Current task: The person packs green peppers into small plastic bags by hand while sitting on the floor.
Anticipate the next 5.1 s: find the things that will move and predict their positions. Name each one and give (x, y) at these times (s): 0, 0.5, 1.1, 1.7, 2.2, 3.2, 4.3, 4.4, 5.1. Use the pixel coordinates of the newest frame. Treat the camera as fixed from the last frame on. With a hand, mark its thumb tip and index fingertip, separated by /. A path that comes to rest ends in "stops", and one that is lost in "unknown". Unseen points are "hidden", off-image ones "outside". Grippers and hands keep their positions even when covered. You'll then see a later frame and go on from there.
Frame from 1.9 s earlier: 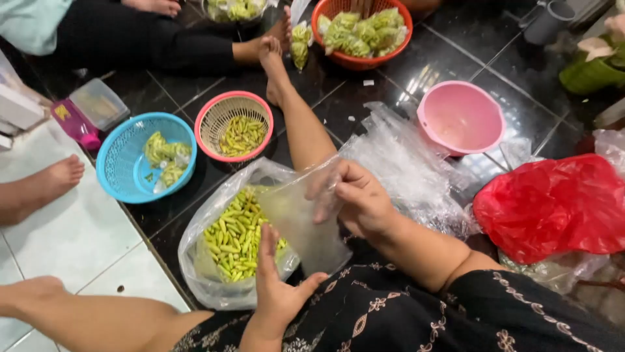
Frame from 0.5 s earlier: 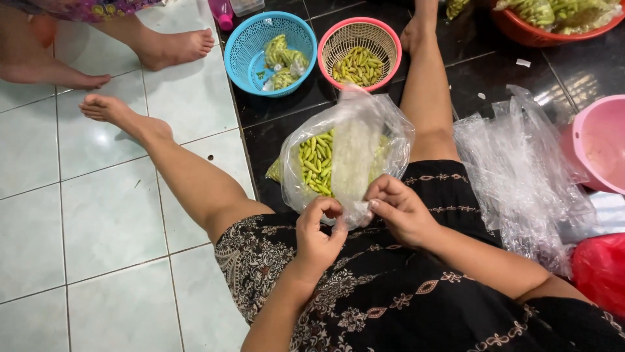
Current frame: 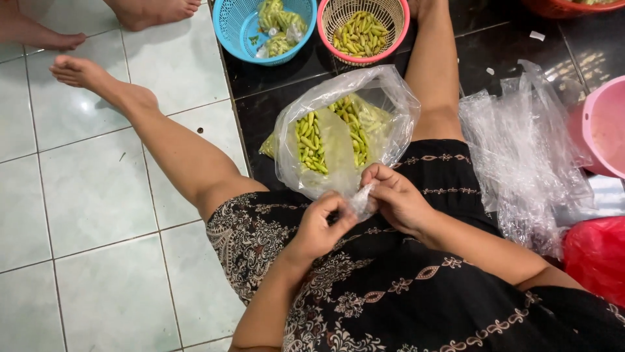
small clear plastic bag: (342, 164) (350, 160) (302, 165) (292, 167) (341, 195) (264, 183) (353, 152) stops
left hand: (358, 216)/(350, 217) (333, 199)/(328, 198) (294, 191)/(305, 182) (266, 206)/(261, 196) (314, 209)/(321, 197) (224, 207)/(222, 189) (346, 148)/(338, 134) (349, 148)/(340, 133) (351, 148)/(344, 125)
right hand: (368, 189)/(367, 182) (353, 210)/(356, 197) (348, 152)/(338, 140) (326, 185)/(327, 154) (327, 157)/(310, 142) (335, 124)/(339, 98) (381, 88)/(369, 86) (376, 92)/(371, 86) (378, 92)/(384, 82)

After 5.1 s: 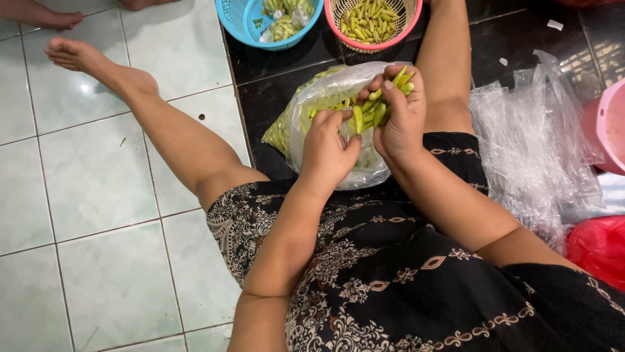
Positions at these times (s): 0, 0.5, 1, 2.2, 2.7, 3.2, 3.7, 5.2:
small clear plastic bag: (359, 143) (356, 140) (344, 141) (351, 135) (346, 135) (348, 139) (349, 145) (338, 141)
handful of green peppers: (381, 101) (383, 97) (354, 109) (348, 126) (339, 129) (342, 134) (342, 139) hidden
left hand: (356, 141)/(350, 116) (342, 141)/(338, 111) (334, 142)/(323, 109) (342, 149)/(333, 117) (334, 148)/(324, 114) (336, 149)/(327, 114) (338, 150)/(331, 117) (323, 148)/(316, 114)
right hand: (387, 81)/(394, 71) (396, 70)/(396, 58) (337, 121)/(346, 104) (381, 85)/(374, 78) (346, 116)/(348, 108) (350, 119)/(345, 118) (351, 140)/(351, 130) (335, 137)/(336, 137)

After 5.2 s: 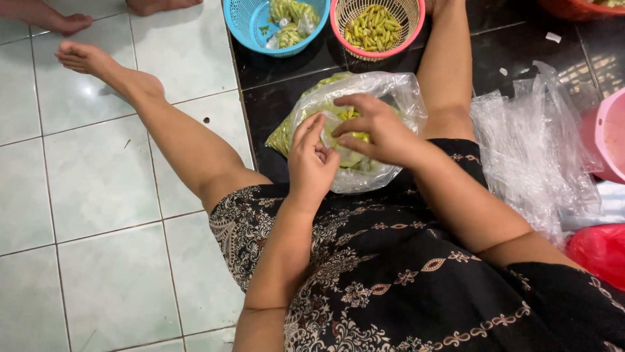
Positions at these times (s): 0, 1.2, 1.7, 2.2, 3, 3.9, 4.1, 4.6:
small clear plastic bag: (342, 142) (305, 140) (306, 144) (296, 149) (298, 159) (317, 151) (336, 146) (346, 138)
handful of green peppers: hidden hidden hidden hidden hidden (361, 136) (358, 142) (369, 118)
left hand: (328, 149)/(322, 116) (289, 155)/(281, 118) (284, 160)/(282, 123) (261, 165)/(260, 128) (268, 174)/(271, 138) (313, 158)/(302, 133) (329, 151)/(326, 130) (335, 151)/(338, 129)
right hand: (340, 138)/(340, 138) (339, 159)/(326, 137) (343, 165)/(340, 157) (349, 170)/(332, 147) (343, 147)/(341, 125) (370, 112)/(356, 119) (366, 118)/(351, 121) (347, 132)/(358, 115)

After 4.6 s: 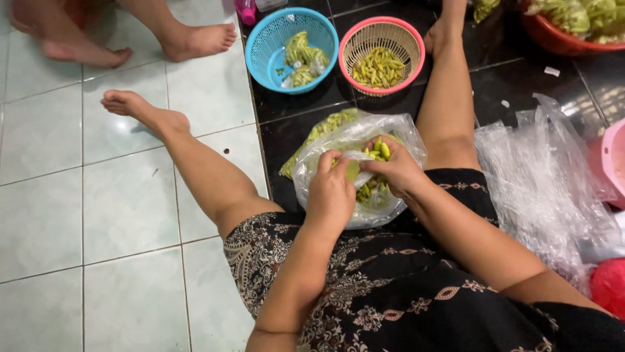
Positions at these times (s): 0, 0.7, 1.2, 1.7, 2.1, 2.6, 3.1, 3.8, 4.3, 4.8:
small clear plastic bag: (355, 171) (357, 172) (359, 182) (353, 179) (352, 178) (353, 180) (293, 177) (274, 184) (280, 181) (288, 178)
large plastic bag of green peppers: (356, 166) (356, 166) (356, 166) (356, 166) (356, 166) (356, 166) (356, 166) (356, 166) (356, 166) (342, 170)
handful of green peppers: (377, 153) (381, 141) (378, 143) (379, 139) (369, 149) hidden hidden hidden hidden hidden
left hand: (344, 182)/(347, 163) (350, 183)/(349, 160) (351, 185)/(349, 163) (350, 184)/(345, 160) (348, 182)/(340, 157) (347, 183)/(341, 157) (273, 189)/(261, 159) (254, 197)/(239, 168) (259, 196)/(248, 166) (270, 190)/(260, 161)
right hand: (356, 165)/(366, 149) (390, 121)/(383, 113) (383, 125)/(377, 120) (390, 115)/(381, 118) (380, 125)/(368, 127) (385, 135)/(364, 139) (345, 156)/(352, 156) (333, 171)/(332, 166) (332, 166)/(335, 163) (375, 142)/(373, 139)

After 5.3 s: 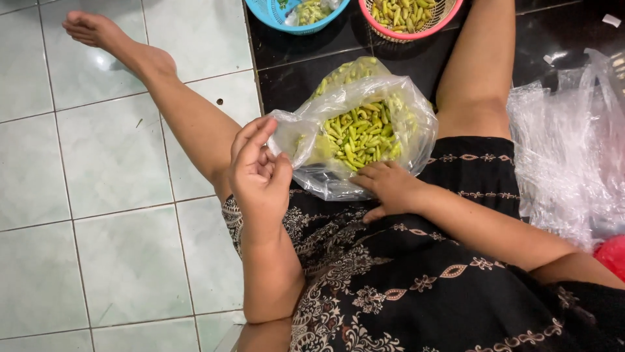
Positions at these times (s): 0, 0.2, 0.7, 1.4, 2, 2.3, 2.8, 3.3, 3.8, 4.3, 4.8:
small clear plastic bag: (303, 141) (303, 139) (317, 146) (324, 149) (329, 149) (324, 146) (324, 147) (337, 147) (369, 142) stops
handful of green peppers: hidden hidden hidden hidden hidden hidden (388, 122) (385, 134) (408, 103) (399, 117) (380, 132)
left hand: (281, 155)/(271, 118) (285, 151)/(276, 115) (296, 156)/(294, 118) (307, 160)/(306, 123) (315, 159)/(314, 123) (307, 155)/(304, 121) (310, 158)/(308, 122) (325, 157)/(326, 124) (364, 153)/(362, 122) (364, 149)/(364, 120) (359, 151)/(361, 123)
right hand: (364, 221)/(356, 179) (386, 157)/(379, 149) (372, 205)/(369, 183) (357, 148)/(348, 130) (358, 152)/(348, 143) (364, 155)/(355, 143) (379, 123)/(379, 110) (404, 103)/(378, 117) (451, 66)/(418, 72) (436, 83)/(406, 89) (420, 90)/(397, 97)

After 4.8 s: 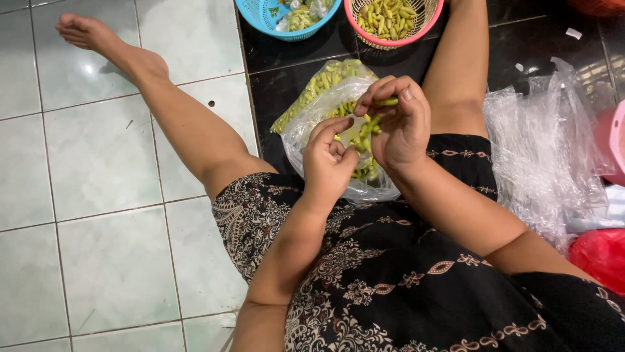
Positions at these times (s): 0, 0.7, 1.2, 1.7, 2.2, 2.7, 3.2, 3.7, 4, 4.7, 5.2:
small clear plastic bag: (359, 143) (308, 129) (302, 133) (306, 136) (308, 137) (310, 138) (314, 137) (315, 136) (320, 137) (334, 138) (354, 142)
handful of green peppers: hidden hidden hidden hidden hidden hidden (363, 130) (373, 129) (376, 129) (383, 124) (392, 100)
left hand: (349, 150)/(351, 122) (289, 144)/(282, 106) (286, 148)/(277, 112) (293, 150)/(287, 116) (296, 150)/(290, 116) (300, 151)/(296, 116) (302, 150)/(300, 114) (305, 149)/(301, 113) (309, 150)/(306, 114) (323, 149)/(324, 116) (354, 144)/(350, 117)
right hand: (407, 90)/(385, 97) (362, 120)/(349, 119) (353, 176)/(334, 140) (355, 168)/(338, 138) (360, 167)/(348, 143) (357, 171)/(341, 150) (362, 132)/(354, 114) (398, 100)/(365, 110) (394, 106)/(368, 112) (400, 99)/(375, 107) (418, 74)/(393, 72)

